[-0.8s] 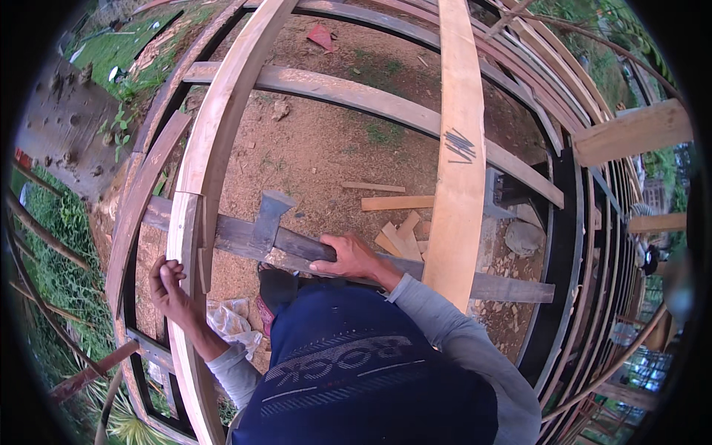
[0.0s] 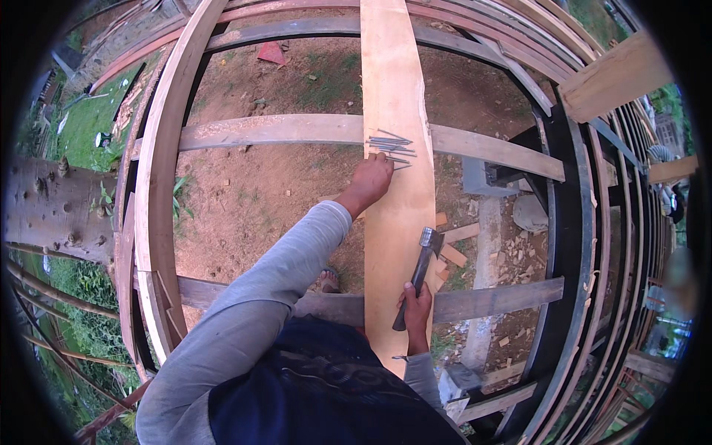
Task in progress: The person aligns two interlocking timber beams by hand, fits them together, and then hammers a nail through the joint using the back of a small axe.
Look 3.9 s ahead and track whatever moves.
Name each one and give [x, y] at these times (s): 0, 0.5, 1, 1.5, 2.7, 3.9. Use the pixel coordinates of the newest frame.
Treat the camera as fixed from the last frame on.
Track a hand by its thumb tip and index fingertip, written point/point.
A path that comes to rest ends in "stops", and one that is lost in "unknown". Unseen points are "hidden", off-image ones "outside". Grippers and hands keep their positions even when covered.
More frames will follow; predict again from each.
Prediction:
small axe with dark handle: [421, 267] [425, 271] [292, 274] [144, 311] [82, 354] [89, 341]
steel nail: [397, 168] [331, 259] [166, 351] [161, 318] [162, 315] [163, 302]
left hand: [386, 172]/[387, 166] [325, 272]/[334, 248] [164, 350]/[167, 343] [159, 318]/[158, 311] [164, 313]/[167, 312] [166, 302]/[170, 298]
right hand: [407, 281]/[408, 286] [413, 280]/[413, 285] [294, 301]/[303, 297] [164, 333]/[160, 318] [110, 363]/[103, 349] [118, 349]/[107, 337]

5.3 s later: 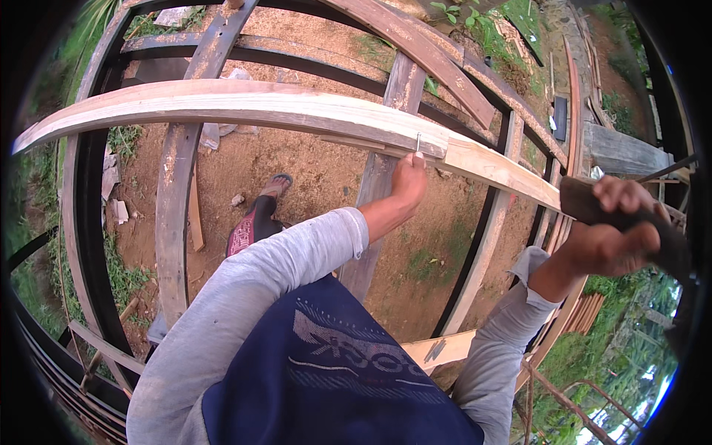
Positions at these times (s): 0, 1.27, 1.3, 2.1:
small axe with dark handle: [661, 236] [450, 149] [447, 145] [667, 269]
right hand: [616, 218]/[613, 180] [454, 191]/[466, 189] [455, 187]/[466, 185] [606, 220]/[605, 186]

